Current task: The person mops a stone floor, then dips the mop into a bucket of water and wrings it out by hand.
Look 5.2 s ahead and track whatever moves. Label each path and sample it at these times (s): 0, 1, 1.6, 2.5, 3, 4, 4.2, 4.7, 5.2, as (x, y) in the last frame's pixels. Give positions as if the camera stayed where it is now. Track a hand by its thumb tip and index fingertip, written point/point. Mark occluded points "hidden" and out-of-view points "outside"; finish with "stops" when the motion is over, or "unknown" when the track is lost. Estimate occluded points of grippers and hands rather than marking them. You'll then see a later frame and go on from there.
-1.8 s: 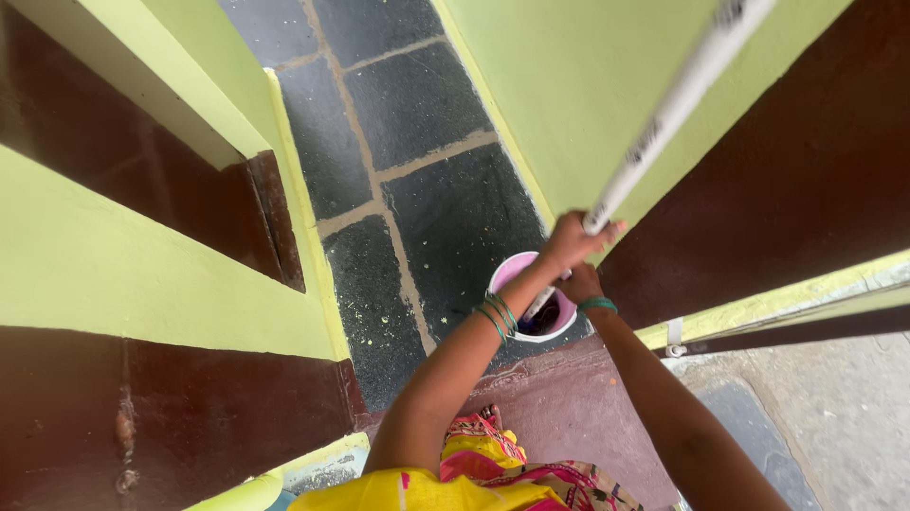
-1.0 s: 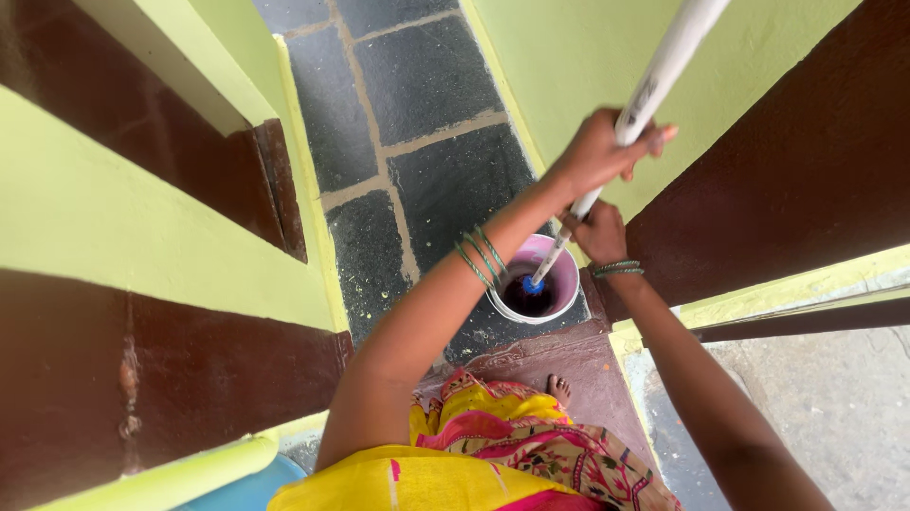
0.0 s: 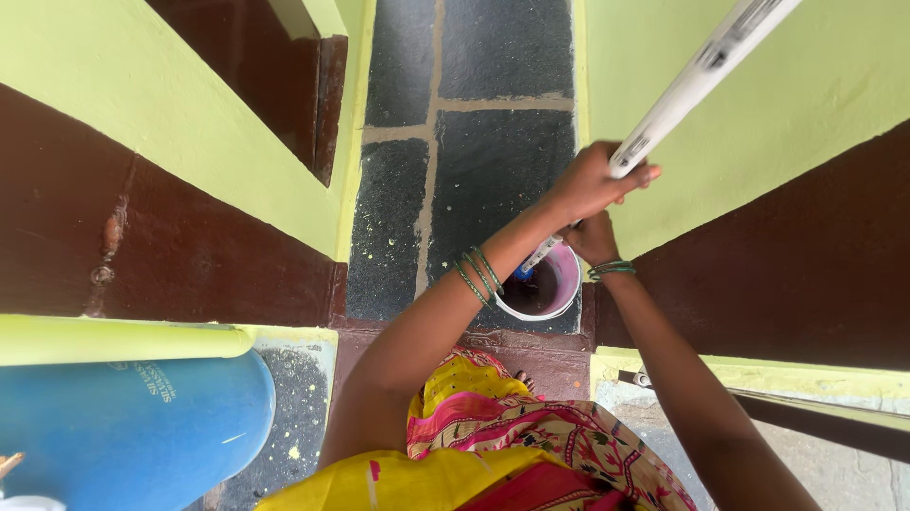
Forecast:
string mop with white handle and blue socket: (626, 160) (591, 181) (598, 202) (540, 208) (410, 234) (493, 303) (478, 313) (483, 331) (498, 341)
left hand: (656, 176)/(640, 185) (725, 74)/(703, 93) (734, 86)/(705, 100) (629, 269)/(605, 261) (566, 234)/(567, 226) (493, 324)/(483, 323) (473, 332)/(466, 332) (432, 390)/(433, 381) (449, 362)/(450, 375)
right hand: (556, 228)/(561, 213) (557, 196)/(567, 193) (561, 215)/(574, 214) (532, 254)/(537, 249) (481, 251)/(484, 244) (521, 288)/(517, 280) (524, 267)/(522, 275) (533, 275)/(526, 291) (543, 265)/(529, 274)

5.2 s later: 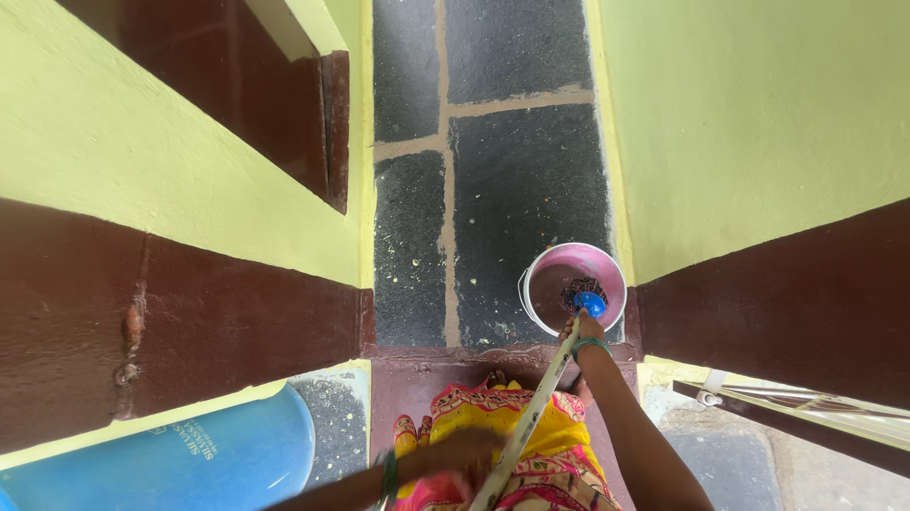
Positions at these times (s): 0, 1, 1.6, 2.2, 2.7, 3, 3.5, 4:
string mop with white handle and blue socket: (546, 386) (612, 395) (626, 387) (606, 385) (613, 384) (619, 372) (643, 355) (641, 354)
left hand: (508, 435)/(507, 443) (599, 283)/(629, 303) (623, 289)/(639, 295) (595, 312)/(621, 308) (601, 319)/(619, 326) (632, 321)/(625, 318) (659, 320)/(607, 309) (656, 305)/(649, 295)
right hand: (585, 301)/(572, 312) (619, 338)/(606, 352) (632, 347)/(622, 370) (631, 316)/(603, 298) (615, 287)/(591, 282) (603, 286)/(597, 291) (602, 282)/(618, 261) (605, 260)/(616, 273)

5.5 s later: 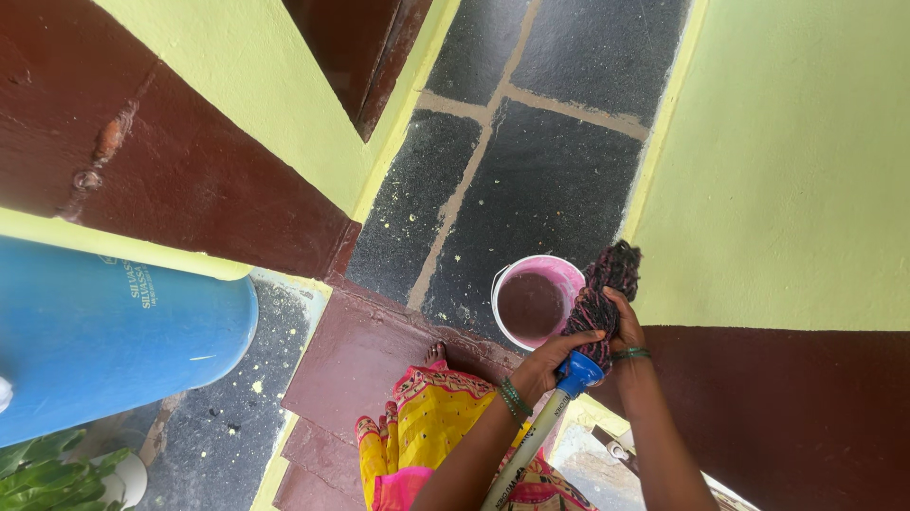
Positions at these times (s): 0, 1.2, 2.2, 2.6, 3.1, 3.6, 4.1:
string mop with white handle and blue socket: (569, 387) (599, 376) (587, 380) (587, 388) (574, 391) (554, 394) (592, 394)
left hand: (600, 334)/(601, 340) (624, 330)/(599, 321) (612, 322)/(612, 332) (612, 320)/(618, 339) (593, 319)/(614, 339) (563, 328)/(588, 341) (623, 350)/(615, 342)
right hand: (608, 288)/(598, 286) (574, 296)/(589, 280) (577, 287)/(582, 293) (638, 269)/(600, 288) (630, 313)/(581, 286) (626, 291)/(598, 279) (601, 282)/(597, 285)

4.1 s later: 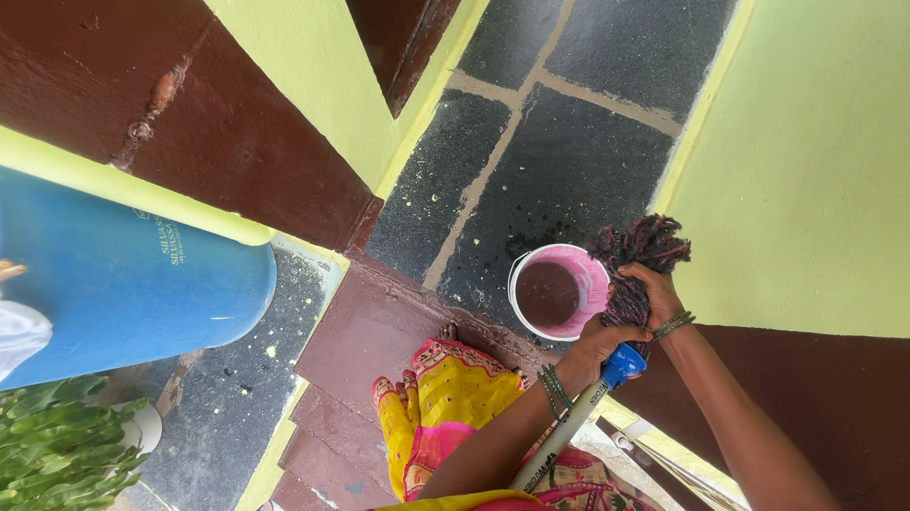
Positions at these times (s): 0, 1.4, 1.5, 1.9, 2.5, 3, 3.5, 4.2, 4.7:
string mop with white handle and blue socket: (611, 378) (610, 349) (608, 347) (606, 365) (592, 409) (586, 417) (592, 419) (608, 395) (604, 399)
left hand: (647, 335)/(637, 327) (631, 279)/(652, 294) (618, 265)/(644, 280) (612, 259)/(628, 270) (618, 293)/(632, 305) (612, 289)/(655, 299) (640, 308)/(650, 321) (644, 307)/(635, 292) (645, 309)/(641, 299)
right hand: (625, 268)/(620, 271) (609, 253)/(612, 261) (608, 259)/(605, 257) (601, 288)/(638, 254) (637, 320)/(636, 298) (688, 334)/(602, 283) (631, 263)/(615, 254) (602, 249)/(610, 264) (606, 251)/(608, 255)

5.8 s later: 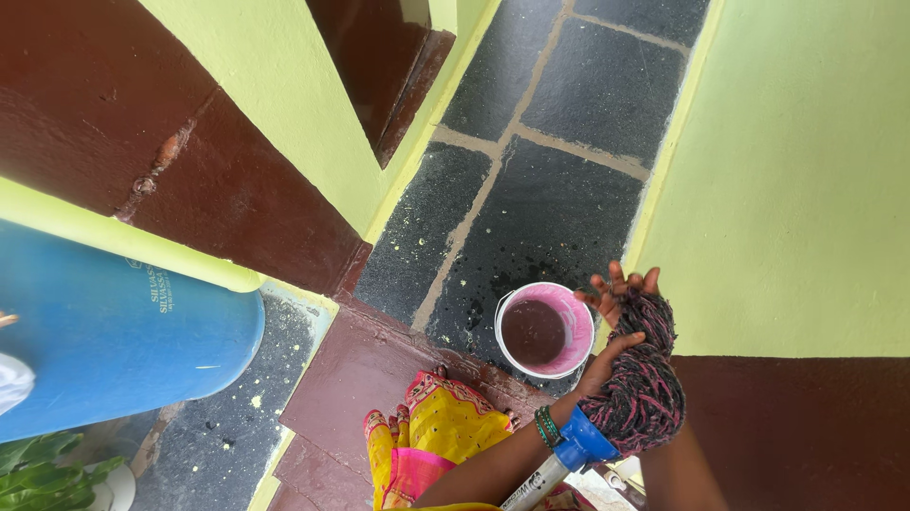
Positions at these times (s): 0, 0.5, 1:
string mop with white handle and blue socket: (576, 450) (567, 425) (592, 462)
left hand: (640, 334)/(660, 344) (621, 305)/(650, 299) (659, 343)/(664, 343)
right hand: (654, 274)/(637, 282) (705, 279)/(655, 261) (658, 264)/(648, 270)

